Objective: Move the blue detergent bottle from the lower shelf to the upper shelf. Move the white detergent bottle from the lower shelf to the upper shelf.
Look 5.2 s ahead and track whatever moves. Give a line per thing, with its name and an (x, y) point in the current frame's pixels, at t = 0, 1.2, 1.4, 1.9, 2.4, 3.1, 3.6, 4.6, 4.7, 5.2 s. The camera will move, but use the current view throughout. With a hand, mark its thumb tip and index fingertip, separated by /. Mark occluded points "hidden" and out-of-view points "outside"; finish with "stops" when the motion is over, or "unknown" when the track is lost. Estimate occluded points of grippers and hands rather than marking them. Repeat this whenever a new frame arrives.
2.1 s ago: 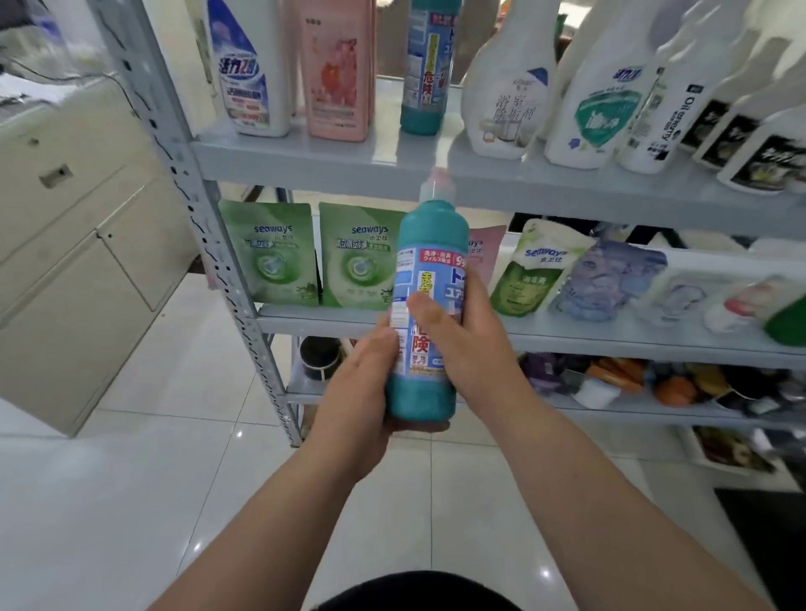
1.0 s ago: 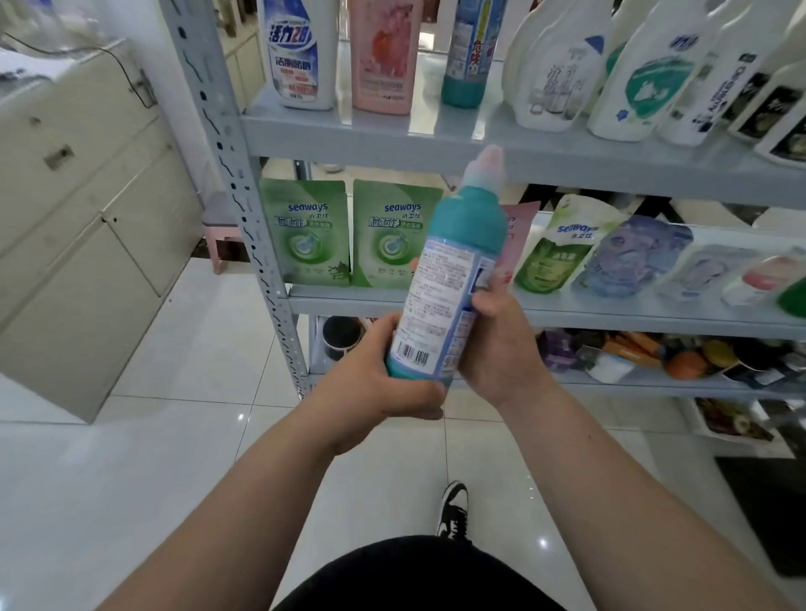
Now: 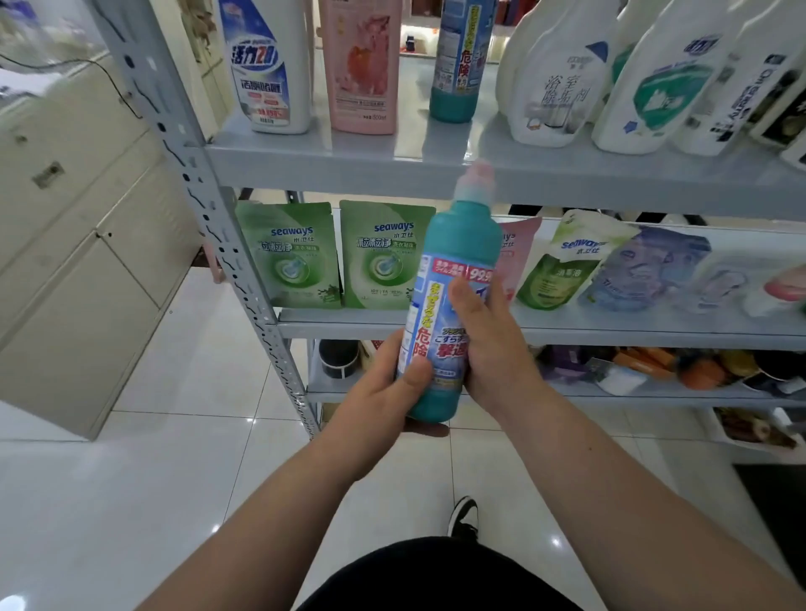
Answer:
teal detergent bottle with pink cap: (450, 302) (528, 122) (548, 47) (481, 33) (475, 30) (467, 49) stops
white bottle with grey and blue label: (558, 76) (558, 76) (558, 76) (558, 76) (558, 76) (558, 76) (557, 55) (594, 252) (585, 273) (583, 384)
left hand: (435, 349)/(432, 329) (487, 218)/(488, 132) (463, 137)/(471, 83) (425, 222)/(402, 162) (423, 214)/(408, 135) (522, 214)/(510, 158) (580, 119)/(512, 62) (580, 285)/(563, 242) (571, 314)/(556, 266) (567, 381)/(569, 393)
right hand: (446, 281)/(436, 269) (504, 175)/(507, 138) (512, 110)/(526, 71) (459, 71)/(483, 41) (449, 118)/(481, 80) (580, 209)/(592, 175) (589, 229)/(595, 170) (612, 246)/(610, 216) (601, 276)/(607, 237) (600, 328)/(560, 340)

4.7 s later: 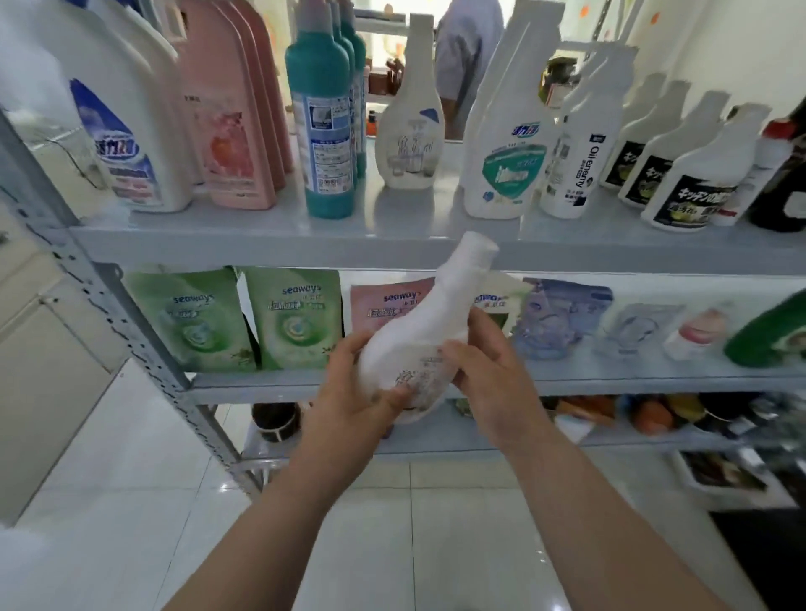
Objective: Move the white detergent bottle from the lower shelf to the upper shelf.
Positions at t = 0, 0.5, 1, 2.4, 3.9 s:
white bottle with grey and blue label: (422, 340) (428, 459) (486, 405) (505, 389) (449, 397)
left hand: (409, 381)/(383, 336) (413, 452)/(430, 462) (474, 481)/(461, 408) (467, 431)/(447, 405) (460, 461)/(421, 431)
right hand: (436, 342)/(432, 306) (426, 397)/(400, 409) (477, 380)/(473, 368) (498, 351)/(509, 326) (464, 363)/(451, 347)

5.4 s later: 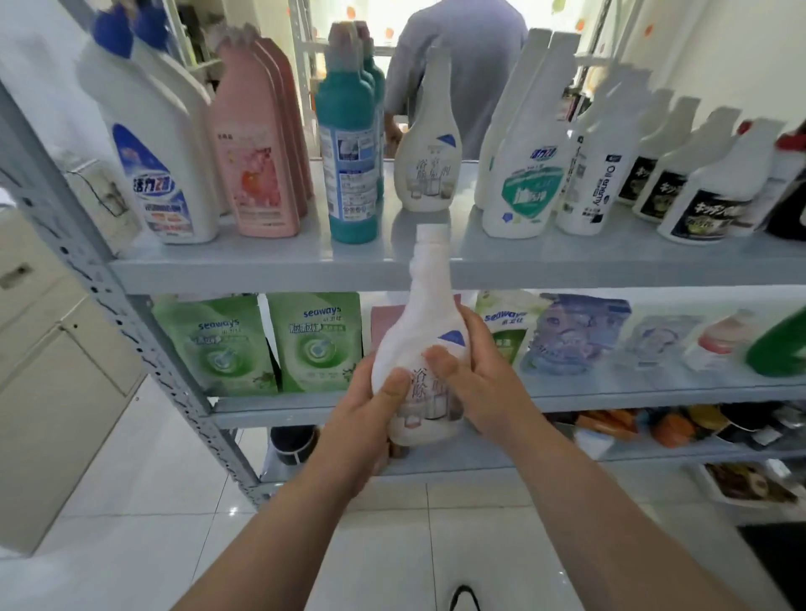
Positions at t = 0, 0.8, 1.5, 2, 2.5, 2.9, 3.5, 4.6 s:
white bottle with grey and blue label: (423, 353) (513, 193) (495, 200) (433, 170) (422, 146) (422, 154) stops
white bottle with grey and blue label: (428, 145) (438, 143) (406, 211) (384, 271) (388, 264) (394, 291) (423, 405) (568, 442)
left hand: (416, 370)/(405, 350) (450, 166)/(413, 124) (411, 243)/(389, 194) (389, 295)/(369, 253) (393, 285)/(376, 248) (384, 307)/(378, 275) (389, 399)/(406, 410) (555, 493)/(541, 444)
right hand: (422, 344)/(435, 308) (521, 193)/(546, 154) (491, 205)/(528, 144) (431, 177)/(421, 128) (424, 152)/(412, 117) (412, 240)/(407, 230) (441, 365)/(425, 363) (564, 389)/(554, 370)

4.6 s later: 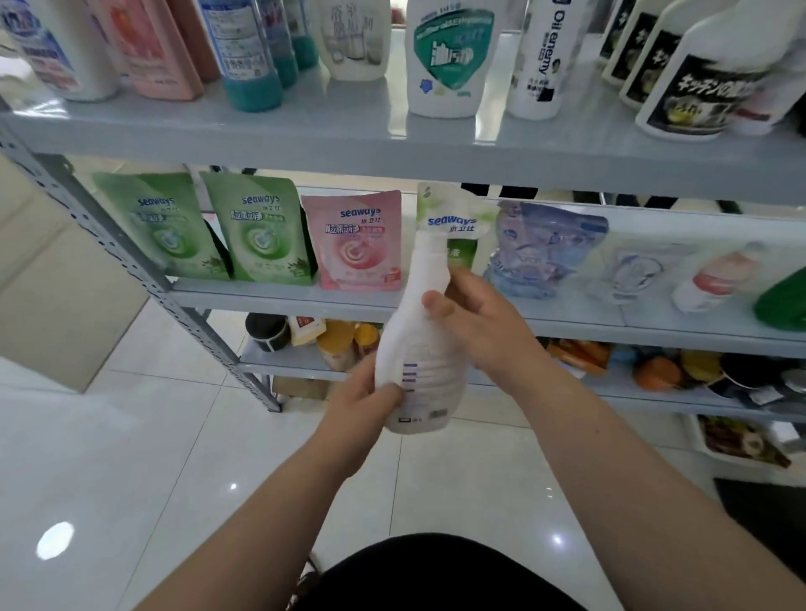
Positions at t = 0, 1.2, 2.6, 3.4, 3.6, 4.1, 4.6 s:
white bottle with grey and blue label: (422, 346) (352, 358) (203, 287) (301, 24) (321, 19) (339, 19) (327, 19)
left hand: (400, 393)/(410, 348) (356, 398)/(339, 352) (189, 291)/(209, 309) (238, 147)/(237, 120) (266, 186)/(254, 140) (278, 181)/(252, 128) (263, 186)/(250, 130)
right hand: (420, 290)/(418, 269) (373, 306)/(378, 315) (195, 268)/(192, 238) (283, 65)/outside (305, 57)/outside (314, 43)/outside (326, 94)/(362, 40)

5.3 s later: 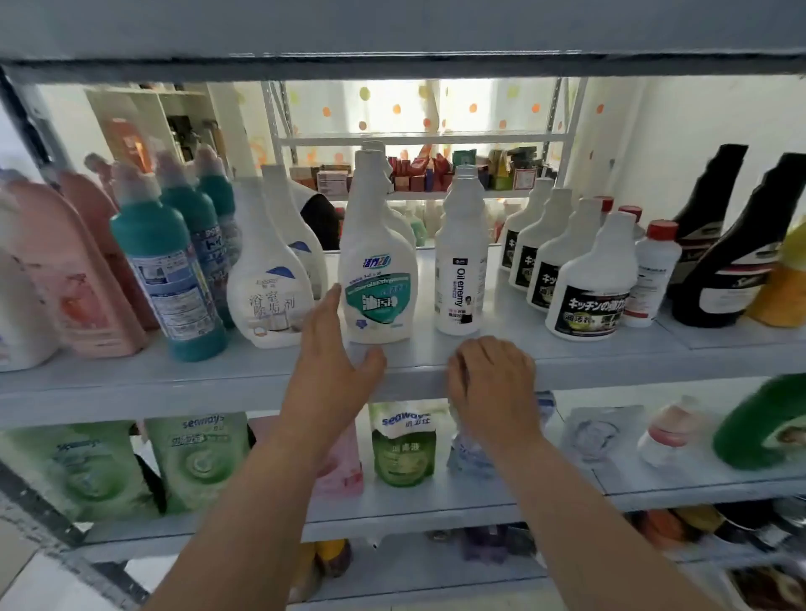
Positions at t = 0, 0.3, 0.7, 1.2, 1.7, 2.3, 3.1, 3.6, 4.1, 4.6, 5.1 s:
white bottle with green shield label: (377, 265) (382, 270) (390, 284) (392, 474) outside outside outside outside outside outside outside
left hand: (377, 346)/(337, 283) (406, 309)/(365, 283) (407, 330)/(375, 307) (369, 517)/(367, 474) outside/(327, 593) outside outside outside outside outside outside
right hand: (461, 356)/(466, 366) (459, 365)/(467, 370) (455, 368)/(467, 368) (425, 488)/(418, 458) (385, 609)/(402, 558) (450, 593)/(454, 556) (521, 573)/(521, 546) (500, 585)/(483, 553) outside/(428, 574) (423, 563)/(429, 568) (415, 579)/(434, 591)

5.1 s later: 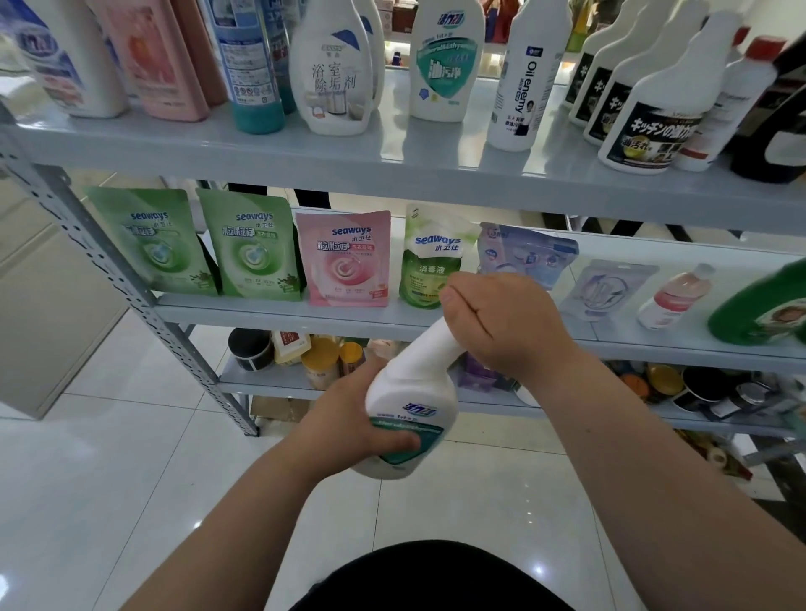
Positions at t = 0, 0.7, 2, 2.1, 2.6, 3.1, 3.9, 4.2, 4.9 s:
white bottle with green shield label: (413, 401) (367, 328) (513, 108) (520, 109) (519, 109) (461, 81) (437, 63) stops
white bottle with green shield label: (446, 53) (446, 53) (444, 38) (446, 42) (409, 74) (362, 72) (360, 74) (361, 87) (368, 366)
left hand: (418, 441)/(408, 377) (330, 304)/(337, 306) (462, 79)/(422, 57) (462, 85)/(421, 59) (421, 123)/(384, 85) (373, 128)/(341, 76) (368, 126)/(342, 79) (369, 147)/(341, 95) (360, 356)/(411, 393)
right hand: (447, 290)/(456, 314) (364, 287)/(366, 283) (522, 103)/(565, 55) (524, 106)/(570, 58) (506, 101)/(546, 59) (464, 87)/outside (421, 136)/(422, 118) (400, 151)/(405, 129) (359, 334)/(384, 324)

